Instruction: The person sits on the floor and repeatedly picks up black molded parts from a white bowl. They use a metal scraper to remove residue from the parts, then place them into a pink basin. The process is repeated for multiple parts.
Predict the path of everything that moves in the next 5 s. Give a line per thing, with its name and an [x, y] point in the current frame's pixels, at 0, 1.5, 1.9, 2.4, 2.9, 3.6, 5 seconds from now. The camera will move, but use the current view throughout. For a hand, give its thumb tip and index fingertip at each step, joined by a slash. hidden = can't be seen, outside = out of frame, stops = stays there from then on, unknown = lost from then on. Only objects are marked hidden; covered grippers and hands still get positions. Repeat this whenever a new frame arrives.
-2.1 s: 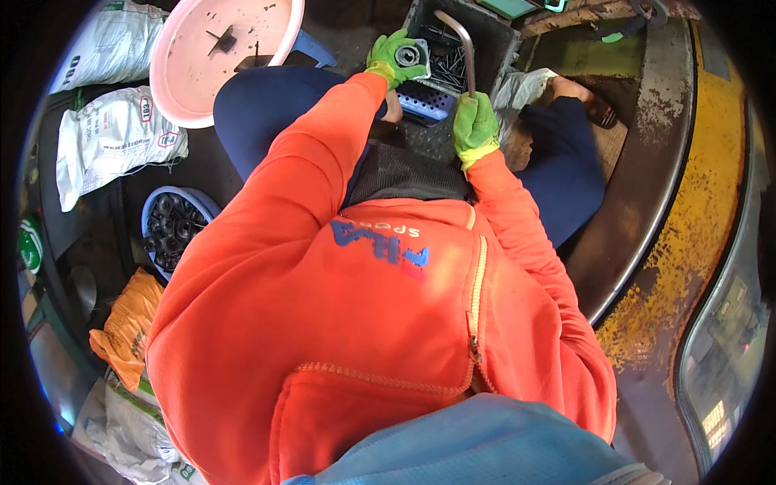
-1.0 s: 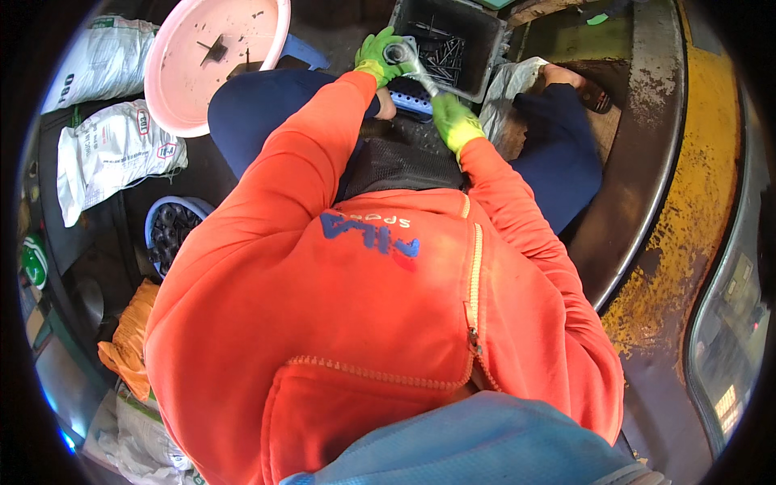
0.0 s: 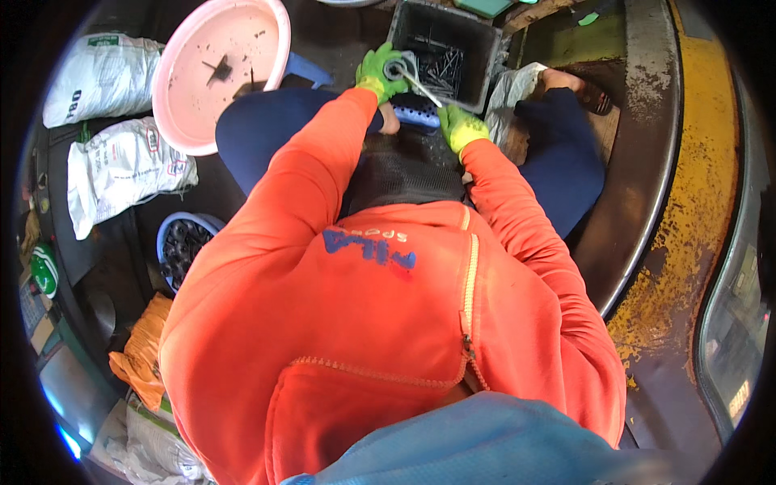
bent metal rod: [423, 90] [505, 66] [418, 82] [419, 78] [417, 86] stops
black molded horn part: hidden [428, 49] [394, 62] [394, 64] stops
left hand: [407, 85]/[397, 52] [418, 45]/[413, 48] [371, 71]/[359, 61] [408, 73]/[394, 48] [412, 80]/[397, 55] stops
right hand: [438, 109]/[448, 116] [503, 103]/[490, 103] [430, 101]/[432, 105] [433, 106]/[434, 110] stops

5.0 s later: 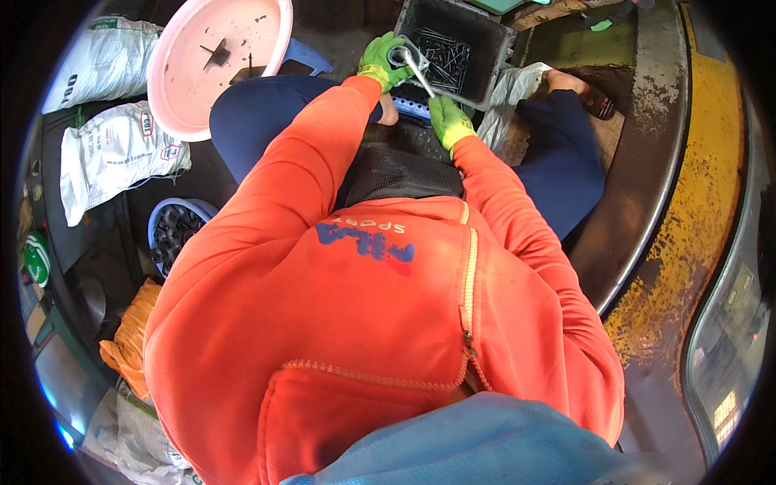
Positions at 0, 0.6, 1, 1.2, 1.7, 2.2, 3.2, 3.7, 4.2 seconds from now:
bent metal rod: [422, 79] [436, 60] [424, 78] [432, 61] [427, 73] [498, 67] [615, 25] [616, 5] hidden
left hand: [412, 71]/[401, 42] [411, 70]/[400, 41] [411, 71]/[399, 41] [411, 69]/[402, 41] [410, 72]/[401, 45] outside outside outside [326, 4]/outside
right hand: [433, 102]/[438, 105] [434, 97]/[436, 98] [435, 98]/[440, 104] [438, 95]/[442, 100] [439, 93]/[442, 101] [494, 108]/[486, 116] [587, 42]/[580, 40] [571, 26]/[576, 30] [573, 96]/[575, 92]

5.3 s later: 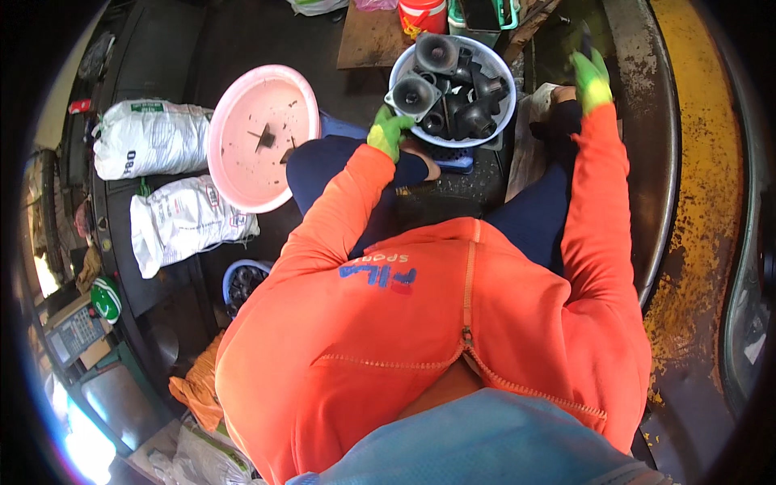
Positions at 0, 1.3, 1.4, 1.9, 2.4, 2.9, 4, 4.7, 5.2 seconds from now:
black molded horn part: [412, 96] [529, 134] [534, 132] [572, 132] [575, 142] [563, 193] [524, 213] [558, 145] [538, 147]
green-handled scraper knife: [586, 44] [570, 214] [559, 214] hidden hidden hidden hidden hidden hidden
left hand: [409, 122]/[408, 110] [552, 156]/[553, 88] [555, 154]/[553, 88] [580, 149]/[561, 85] [591, 155]/[578, 94] [551, 209]/[592, 174] [506, 236]/[556, 208] [575, 169]/[572, 103] [550, 173]/[566, 126]
right hand: [572, 55]/[573, 46] [567, 139]/[546, 113] [558, 143]/[543, 116] [545, 131]/[555, 98] [530, 140]/[543, 101] [518, 211]/[517, 152] [510, 209]/[496, 153] [511, 128]/[529, 91] [505, 161]/[504, 118]

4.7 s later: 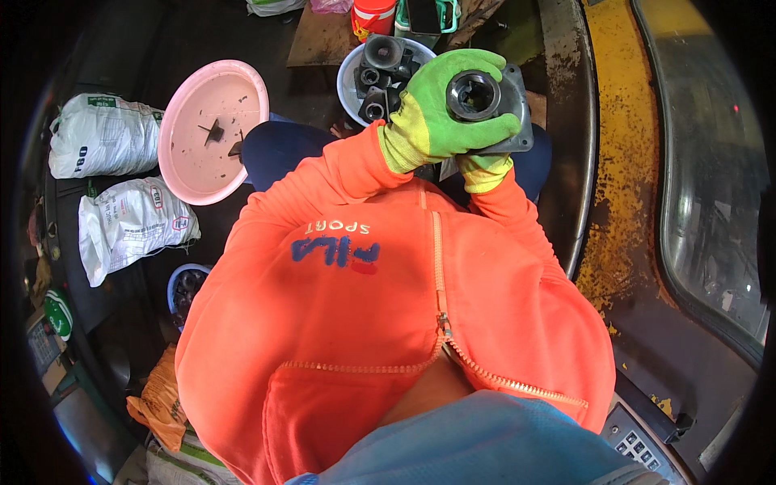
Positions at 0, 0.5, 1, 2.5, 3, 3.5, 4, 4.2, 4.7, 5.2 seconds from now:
black molded horn part: [481, 104] [465, 106] [486, 178] [374, 97] [426, 97] [470, 113] [542, 134] [424, 124] [217, 149] [217, 133]
black molded horn part with sprue: hidden hidden hidden hidden hidden [751, 269] [612, 116] [514, 74] [208, 112] [214, 121]
green-handled scraper knife: hidden hidden hidden hidden hidden [503, 116] [498, 128] [496, 136] hidden hidden
left hand: [497, 128]/[493, 78] [477, 132]/[489, 97] [477, 196]/[510, 181] [364, 59]/[405, 65] [412, 62]/[444, 60] [465, 96]/[493, 89] [531, 121]/[577, 116] [401, 103]/[479, 86] [204, 144]/[219, 125] [201, 116]/[209, 115]
right hand: [446, 99]/[460, 73] [440, 126]/[440, 94] [526, 151]/[536, 135] [742, 136]/[734, 129] [742, 231]/[742, 236] [748, 268]/[747, 268] [663, 129]/[654, 127] [550, 59]/[533, 66] unknown

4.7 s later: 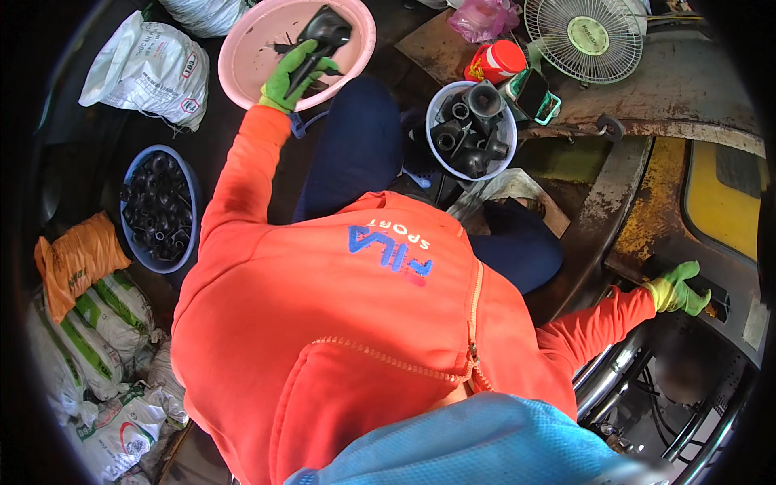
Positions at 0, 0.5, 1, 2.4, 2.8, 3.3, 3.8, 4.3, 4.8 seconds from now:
black molded horn part: [304, 67] [311, 52] [437, 150] [418, 155] [487, 115] [481, 114] [445, 100] [449, 102] [465, 104]
black molded horn part with sprue: [325, 29] [320, 42] [317, 53] stops
green-handled scraper knife: hidden hidden hidden hidden [543, 139] [533, 134] [494, 113] [496, 116] [505, 121]
yellow sliding machine door with window: [727, 206] [727, 207] [712, 251] [698, 353] stops
left hand: [300, 52]/[322, 48] [313, 27]/[316, 32] [449, 138]/[459, 146] [434, 140]/[443, 152] [468, 75]/[528, 104] [466, 74]/[522, 99] [437, 66]/[479, 80] [441, 68]/[481, 83] [462, 77]/[498, 90]
right hand: [699, 259]/[710, 293] [690, 265]/[690, 269] [659, 349]/[659, 372] [638, 418]/[645, 431] [642, 416]/[648, 430] [633, 426]/[639, 435] [626, 420]/[620, 433] [609, 438]/[615, 435] [612, 441]/[618, 436]

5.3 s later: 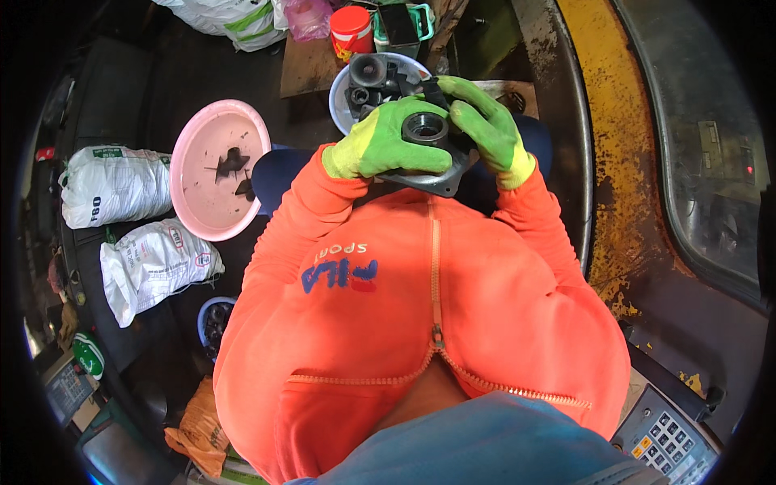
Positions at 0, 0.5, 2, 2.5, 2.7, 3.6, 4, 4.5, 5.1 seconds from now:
black molded horn part: [428, 143] [412, 107] [419, 117] [423, 118] [424, 141] [447, 103] [434, 100] [435, 107] [439, 120]
left hand: [436, 167]/[452, 134] [441, 127]/[425, 82] [437, 146]/[446, 107] [444, 139]/[446, 97] [431, 171]/[450, 135] [472, 119]/[443, 85] [457, 106]/[430, 74] [457, 116]/[444, 79] [460, 141]/[455, 94]
right hand: [452, 110]/[440, 89] [447, 120]/[443, 99] [401, 156]/[399, 109] [402, 156]/[404, 104] [410, 178]/[397, 131] [449, 104]/[424, 85] [411, 111]/[414, 83] [406, 144]/[408, 89] [413, 153]/[413, 98]

